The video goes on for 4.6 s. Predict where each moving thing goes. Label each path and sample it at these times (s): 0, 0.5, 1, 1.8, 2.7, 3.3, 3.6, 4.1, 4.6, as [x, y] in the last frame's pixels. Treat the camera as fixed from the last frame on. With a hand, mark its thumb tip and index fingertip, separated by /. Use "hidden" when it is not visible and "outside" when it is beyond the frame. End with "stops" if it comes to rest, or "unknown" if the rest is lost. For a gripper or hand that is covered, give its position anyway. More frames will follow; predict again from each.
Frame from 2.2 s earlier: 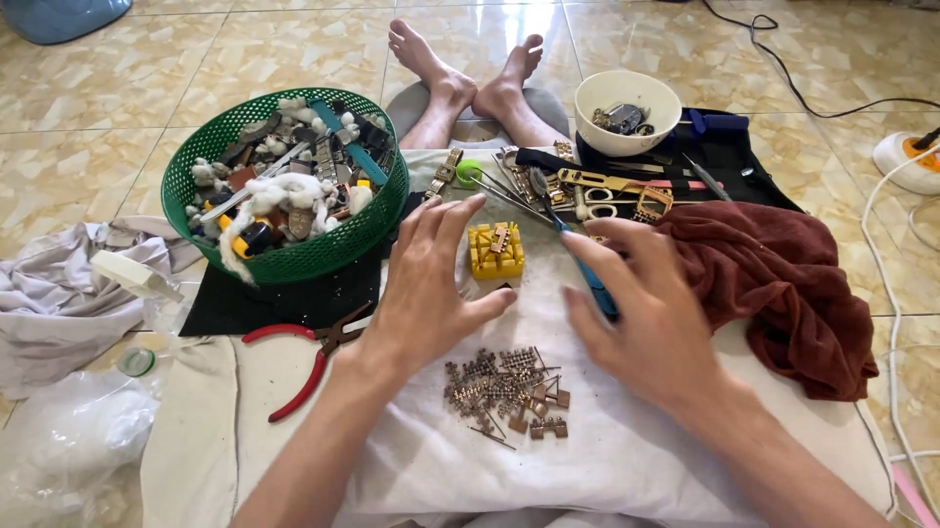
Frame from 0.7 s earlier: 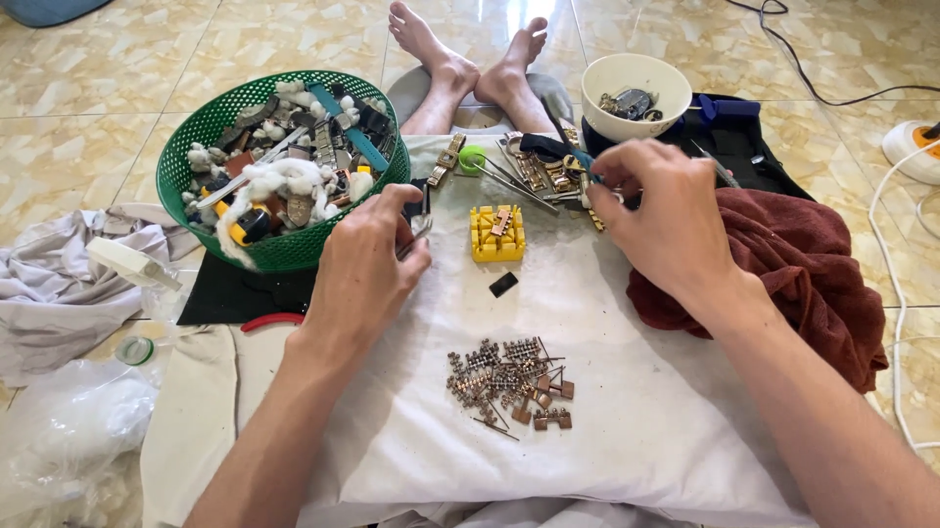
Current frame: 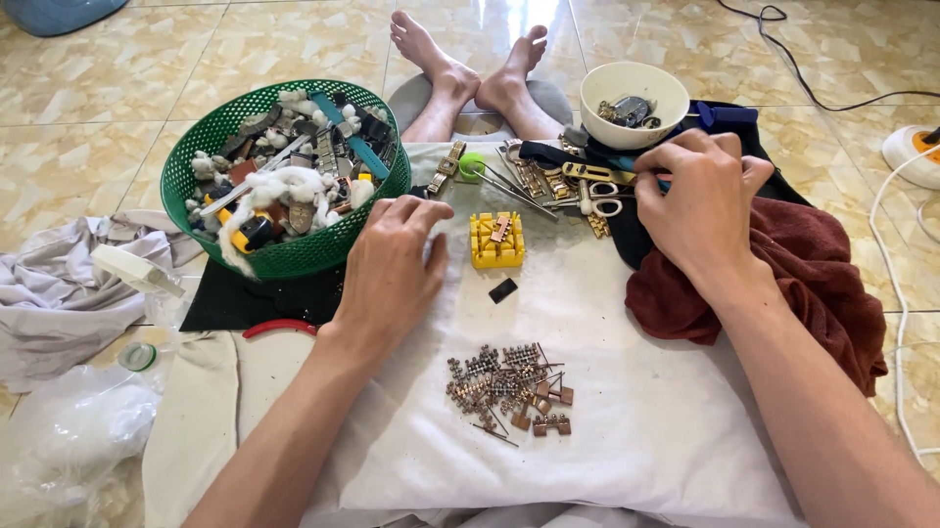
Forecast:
small black rectangular pad: [502, 290] [502, 290] [515, 288] [537, 220] stops
left hand: [446, 237]/[452, 211] [504, 294]/[485, 286] [506, 290]/[501, 291] [508, 269]/[503, 203] [512, 240]/[494, 234] [519, 238]/[500, 232] [518, 233]/[505, 227] [437, 227]/[435, 228] [407, 251]/[388, 247]
right hand: [643, 176]/[637, 169] [575, 244]/[575, 229] [540, 283]/[535, 271] [550, 223]/[538, 205] [536, 218]/[532, 195] stops

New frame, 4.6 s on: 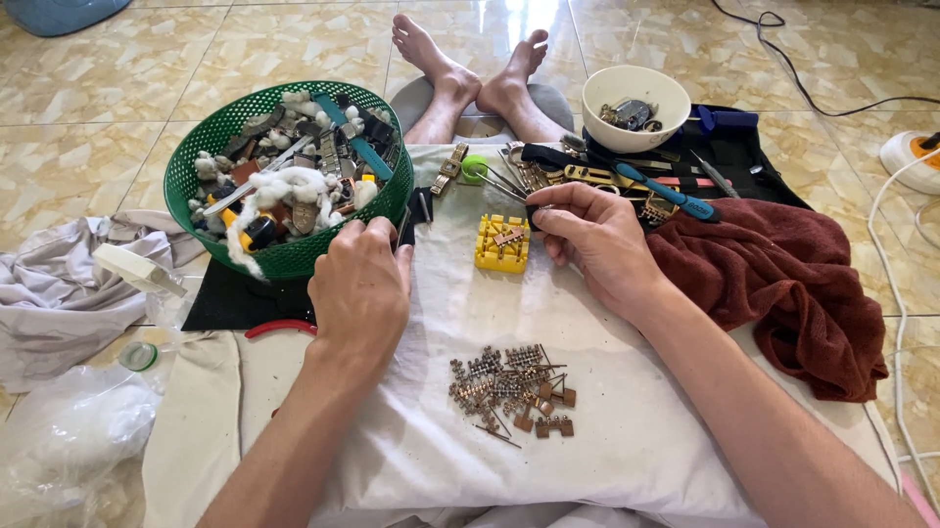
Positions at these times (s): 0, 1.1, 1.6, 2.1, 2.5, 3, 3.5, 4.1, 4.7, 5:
metal tweezers: [401, 235] [446, 231] [453, 241] [461, 237] [463, 239] [468, 236] [460, 242] [461, 241] [481, 236] [482, 235]
left hand: [407, 252]/[388, 248] [470, 227]/[472, 219] [475, 235]/[478, 225] [468, 234]/[474, 231] [468, 232]/[474, 233] [470, 229]/[468, 237] [472, 233]/[473, 234] [475, 234]/[473, 231] [480, 228]/[480, 233] [485, 233]/[479, 238]
right hand: [538, 218]/[533, 195] [538, 214]/[532, 193] [539, 213]/[534, 192] [538, 214]/[532, 193] [538, 214]/[532, 193] [538, 214]/[532, 191] [533, 224]/[528, 206] [534, 229]/[528, 211] [535, 227]/[531, 209] [526, 233]/[525, 215]

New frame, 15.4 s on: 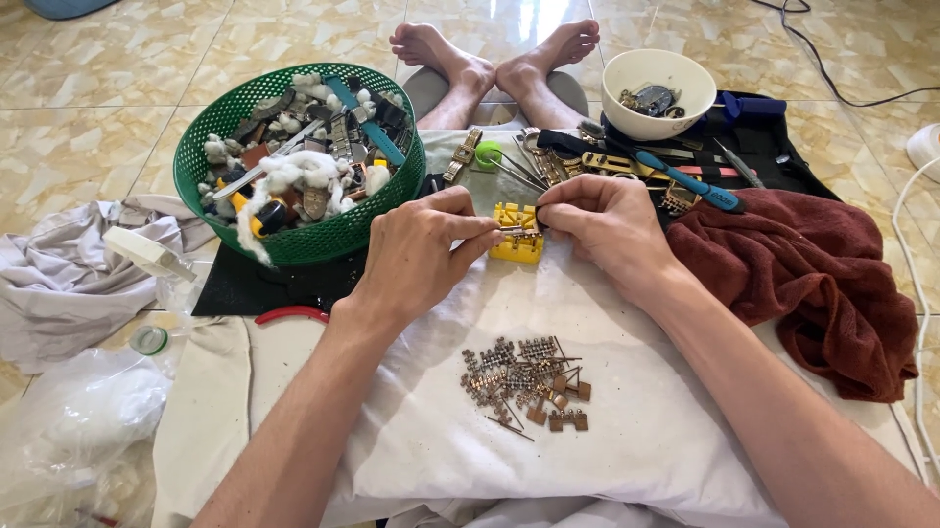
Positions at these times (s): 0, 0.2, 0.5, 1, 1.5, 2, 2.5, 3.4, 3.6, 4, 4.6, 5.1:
metal tweezers: [499, 227] [499, 227] [499, 228] [499, 227] [491, 223] [464, 229] [464, 229] [465, 228] [465, 228] [473, 233] [464, 223] [464, 236]
left hand: [498, 228]/[495, 237] [498, 230]/[495, 237] [498, 228]/[497, 236] [499, 229]/[498, 235] [492, 230]/[494, 226] [470, 231]/[475, 226] [472, 234]/[476, 228] [477, 234]/[482, 227] [472, 235]/[476, 228] [477, 234]/[483, 233] [472, 227]/[472, 224] [474, 237]/[481, 230]

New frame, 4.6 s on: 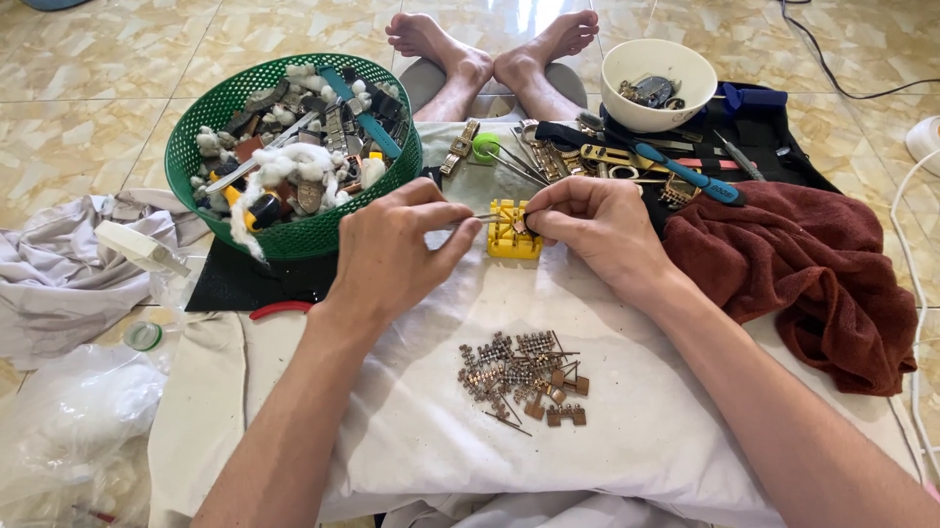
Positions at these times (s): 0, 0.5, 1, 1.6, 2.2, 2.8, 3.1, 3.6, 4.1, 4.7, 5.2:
metal tweezers: [464, 220] [464, 233] [465, 229] [463, 228] [465, 229] [466, 232] [466, 232] [477, 231] [502, 229] [501, 230] [498, 237]
small black rectangular pad: [529, 223] [539, 219] [537, 212] [535, 212] [535, 213] [533, 217] [532, 216] [527, 219] [530, 232] [530, 226] [549, 210]
left hand: [472, 224]/[472, 221] [474, 233]/[481, 227] [474, 233]/[481, 226] [479, 233]/[485, 223] [483, 237]/[488, 228] [489, 234]/[490, 229] [493, 235]/[492, 230] [493, 233]/[495, 230] [494, 231]/[500, 229] stops
right hand: [535, 220]/[527, 204] [544, 216]/[539, 200] [543, 207]/[538, 192] [542, 209]/[536, 194] [538, 208]/[532, 194] [536, 210]/[530, 196] [537, 212]/[531, 196] [533, 217]/[526, 200] [534, 228]/[526, 213] [536, 231]/[527, 217] [553, 207]/[552, 190]

